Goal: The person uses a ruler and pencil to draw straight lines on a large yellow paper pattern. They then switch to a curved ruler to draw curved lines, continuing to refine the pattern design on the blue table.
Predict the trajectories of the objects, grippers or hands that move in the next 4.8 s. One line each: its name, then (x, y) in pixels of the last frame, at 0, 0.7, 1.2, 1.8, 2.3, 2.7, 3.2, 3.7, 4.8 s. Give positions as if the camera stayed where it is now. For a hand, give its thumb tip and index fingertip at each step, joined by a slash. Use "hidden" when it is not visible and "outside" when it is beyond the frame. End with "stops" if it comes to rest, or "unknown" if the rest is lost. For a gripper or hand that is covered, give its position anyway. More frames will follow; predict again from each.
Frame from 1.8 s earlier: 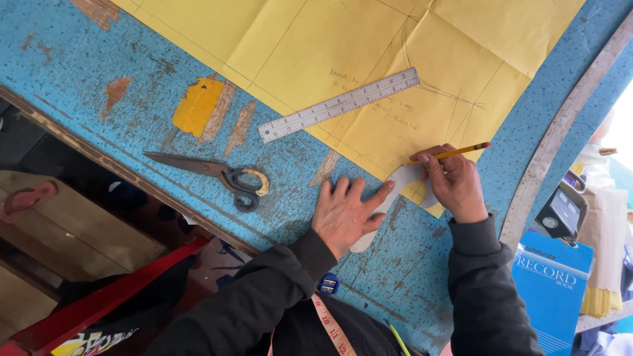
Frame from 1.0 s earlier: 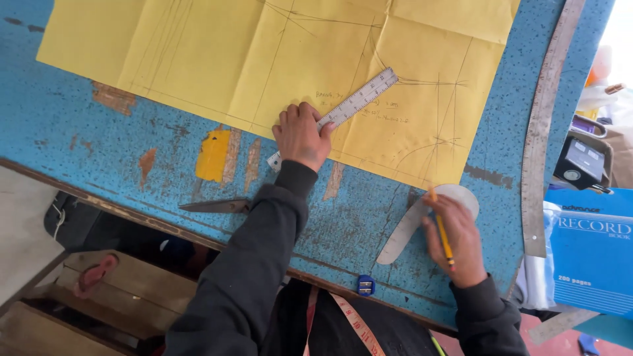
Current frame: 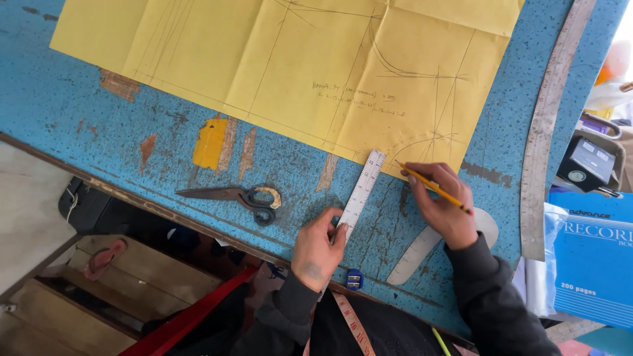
short straight metal ruler: (348, 220) (351, 221) (351, 220) (350, 220) (330, 216) (223, 171) (225, 172) stops
yellow pencil: (435, 188) (434, 171) (429, 169) (428, 170) (406, 197) (266, 205) (291, 216) (307, 223) (279, 125)
large tailor's scissors: (238, 195) (238, 195) (238, 195) (238, 195) (238, 195) (256, 198) (286, 210) (309, 228) (314, 229)
left hand: (345, 229)/(343, 217) (346, 229)/(345, 219) (346, 228)/(344, 216) (345, 228)/(344, 217) (322, 227)/(324, 216) (214, 181)/(216, 171) (221, 178)/(224, 167) (226, 182)/(227, 169) (225, 183)/(226, 171)
right hand: (408, 176)/(405, 168) (407, 161)/(399, 156) (403, 161)/(396, 155) (402, 162)/(397, 157) (390, 183)/(379, 177) (258, 214)/(253, 187) (267, 223)/(280, 194) (284, 225)/(292, 207) (266, 118)/(262, 122)

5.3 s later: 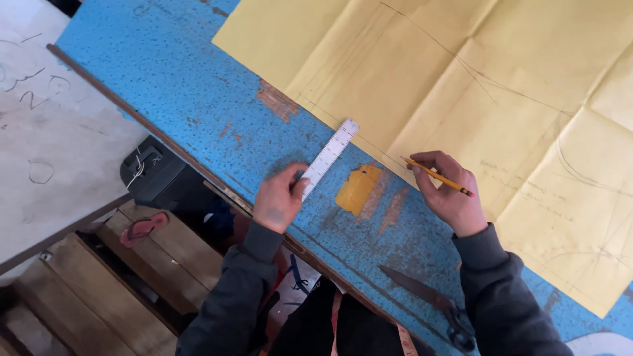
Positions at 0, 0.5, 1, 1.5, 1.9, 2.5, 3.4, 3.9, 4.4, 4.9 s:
short straight metal ruler: (313, 175) (312, 171) (311, 172) (311, 173) (311, 174) (338, 143) (361, 139) (370, 144) stops
yellow pencil: (437, 176) (396, 135) (397, 136) (392, 137) (385, 144) (450, 160) (476, 188) (468, 188) (466, 189) (479, 184)
left hand: (308, 183)/(310, 173) (306, 178)/(306, 166) (304, 178)/(305, 168) (304, 180)/(304, 168) (303, 180)/(303, 168) (340, 148)/(329, 143) (372, 153)/(335, 113) (385, 154)/(337, 115) stops
right hand: (414, 168)/(410, 159) (375, 130)/(367, 123) (374, 131)/(367, 123) (373, 131)/(365, 125) (370, 138)/(364, 137) (424, 151)/(415, 144) (454, 183)/(447, 177) (448, 180)/(441, 180) (447, 180)/(440, 180) (455, 174)/(448, 168)

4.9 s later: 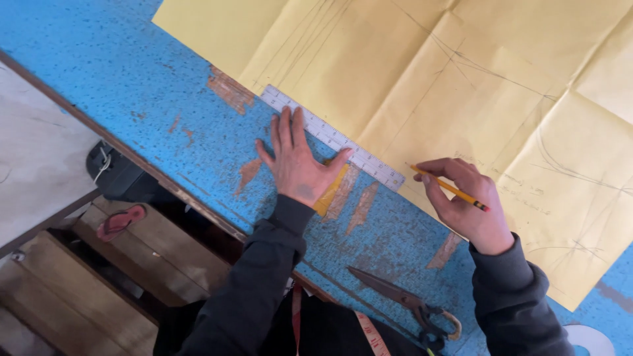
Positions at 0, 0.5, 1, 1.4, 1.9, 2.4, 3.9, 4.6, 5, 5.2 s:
short straight metal ruler: (333, 137) (333, 138) (334, 138) (334, 138) (333, 138) (334, 140) (309, 122) stops
yellow pencil: (448, 187) (435, 174) (425, 179) (425, 179) (425, 178) (419, 180) (453, 215) (400, 169) (372, 147) (367, 145)
left hand: (350, 153)/(299, 110) (348, 154)/(299, 110) (350, 154)/(299, 111) (349, 154)/(300, 110) (349, 154)/(299, 111) (349, 154)/(298, 111) (324, 134)/(271, 92) stops
right hand: (422, 176)/(415, 169) (417, 167)/(414, 156) (401, 183)/(409, 162) (399, 183)/(408, 164) (399, 183)/(409, 163) (397, 182)/(402, 161) (438, 216)/(433, 196) (385, 168)/(382, 148) (356, 149)/(352, 130) (352, 148)/(347, 132)

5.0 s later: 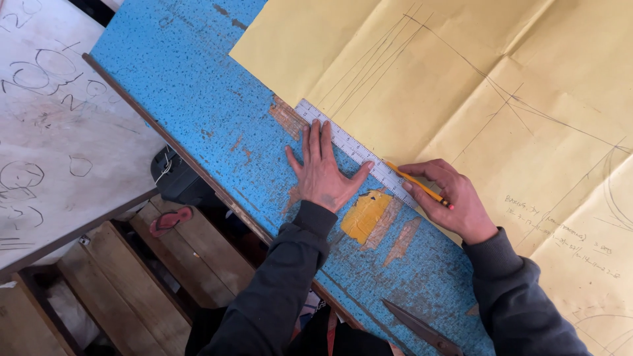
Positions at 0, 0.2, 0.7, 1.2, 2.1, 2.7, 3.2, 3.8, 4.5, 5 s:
short straight metal ruler: (360, 154) (359, 153) (355, 151) (354, 152) (487, 260) (510, 276) stops
yellow pencil: (419, 185) (414, 183) (371, 139) (363, 141) (624, 317) outside (506, 255) (501, 249) (507, 236) (505, 233)
left hand: (370, 168)/(328, 125) (370, 167)/(327, 126) (366, 166)/(323, 125) (368, 167)/(323, 124) (500, 280)/(457, 230) (523, 295)/(473, 244) (526, 299)/(477, 245) (538, 309)/(479, 247) (531, 303)/(483, 246) (540, 301)/(477, 244)
right hand: (404, 185)/(400, 167) (399, 184)/(396, 168) (359, 141)/(352, 126) (347, 138)/(342, 133) (598, 315)/(593, 285) (624, 335)/(611, 315) (495, 257)/(488, 238) (493, 250)/(482, 232) (499, 240)/(484, 227) (500, 239)/(483, 225)

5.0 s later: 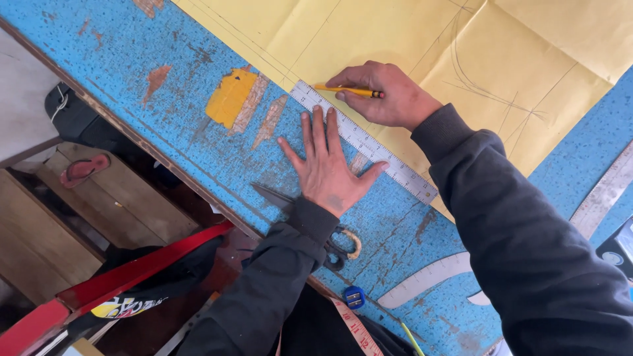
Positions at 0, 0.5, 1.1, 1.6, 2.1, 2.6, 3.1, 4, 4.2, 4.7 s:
short straight metal ruler: (364, 142) (364, 141) (366, 143) (380, 154) (416, 180) stops
yellow pencil: (348, 90) (350, 92) (380, 127) (494, 263) (506, 281) (501, 250) stops
left hand: (388, 164)/(328, 109) (389, 164)/(330, 110) (391, 166)/(331, 109) (398, 170)/(343, 120) (426, 190)/(377, 142) (419, 180)/(381, 146) stops
right hand: (340, 94)/(329, 85) (342, 97)/(329, 87) (377, 130)/(361, 117) (482, 263)/(476, 241) (493, 279)/(493, 257) (476, 248)/(493, 232) (479, 247)/(496, 231) stops

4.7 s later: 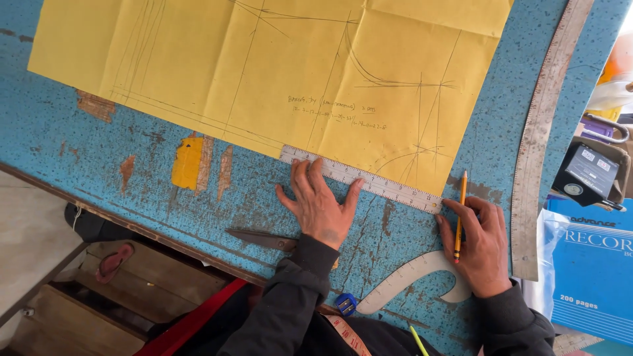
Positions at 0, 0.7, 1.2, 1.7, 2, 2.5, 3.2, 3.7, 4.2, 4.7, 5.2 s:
short straight metal ruler: (361, 180) (360, 178) (361, 179) (357, 189) (351, 201) (357, 202) (366, 183) stops
yellow pencil: (460, 218) (414, 183) (467, 202) (459, 245) (444, 236) (441, 234) (461, 205) (462, 203) (462, 204) (432, 195) (417, 184)
left hand: (362, 181)/(319, 161) (363, 183)/(322, 165) (359, 182)/(320, 161) (358, 190)/(320, 170) (350, 202)/(313, 174) (340, 203)/(315, 175) (343, 183)/(306, 154) (346, 182)/(305, 154) stops
right hand: (440, 218)/(449, 200) (397, 181)/(386, 173) (450, 204)/(441, 195) (434, 252)/(441, 228) (414, 246)/(430, 222) (418, 242)/(430, 238) (438, 211)/(445, 199) (439, 212)/(446, 199) (438, 209)/(444, 199) (418, 192)/(404, 177) (404, 180)/(393, 180)

